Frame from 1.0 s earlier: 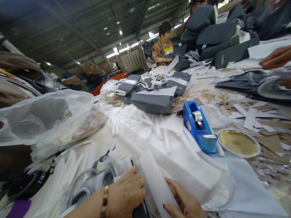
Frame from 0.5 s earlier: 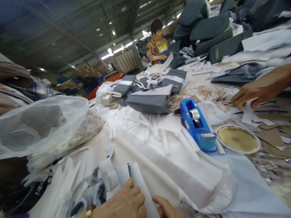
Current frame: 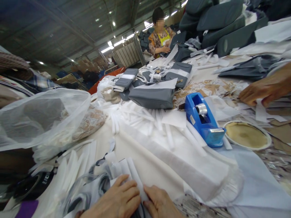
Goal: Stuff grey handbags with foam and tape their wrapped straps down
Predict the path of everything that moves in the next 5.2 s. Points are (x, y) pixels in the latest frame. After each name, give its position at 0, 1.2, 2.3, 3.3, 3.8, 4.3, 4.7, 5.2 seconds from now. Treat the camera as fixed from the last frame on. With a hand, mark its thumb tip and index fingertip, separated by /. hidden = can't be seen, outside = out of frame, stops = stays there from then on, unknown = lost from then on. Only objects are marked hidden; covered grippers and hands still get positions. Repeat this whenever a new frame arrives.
grey handbag with wrapped straps: (127, 211) outside outside outside outside outside (103, 188) (100, 200)
white foam strip: (137, 183) (137, 191) (129, 187) hidden hidden hidden hidden hidden
left hand: outside/(139, 204) (97, 187)/(103, 175) (97, 188)/(103, 176) outside/(81, 217) outside/(120, 213) (109, 191)/(108, 180) (35, 217)/(46, 209) unknown
right hand: (147, 206)/(141, 195) outside outside/(134, 182) (137, 201)/(146, 172) unknown

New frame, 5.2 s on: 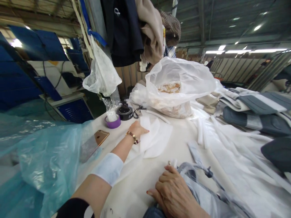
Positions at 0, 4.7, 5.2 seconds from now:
grey handbag with wrapped straps: (182, 211) outside outside
right hand: (147, 191)/(159, 199) (149, 200)/(151, 179) (154, 197)/(153, 184)

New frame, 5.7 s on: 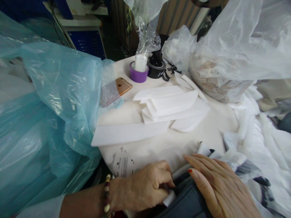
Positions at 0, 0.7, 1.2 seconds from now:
grey handbag with wrapped straps: (196, 203) outside outside
left hand: (167, 196)/(175, 199) (179, 194)/(171, 193) unknown
right hand: (195, 171)/(185, 160) (186, 164)/(186, 171) (178, 162)/(185, 162)

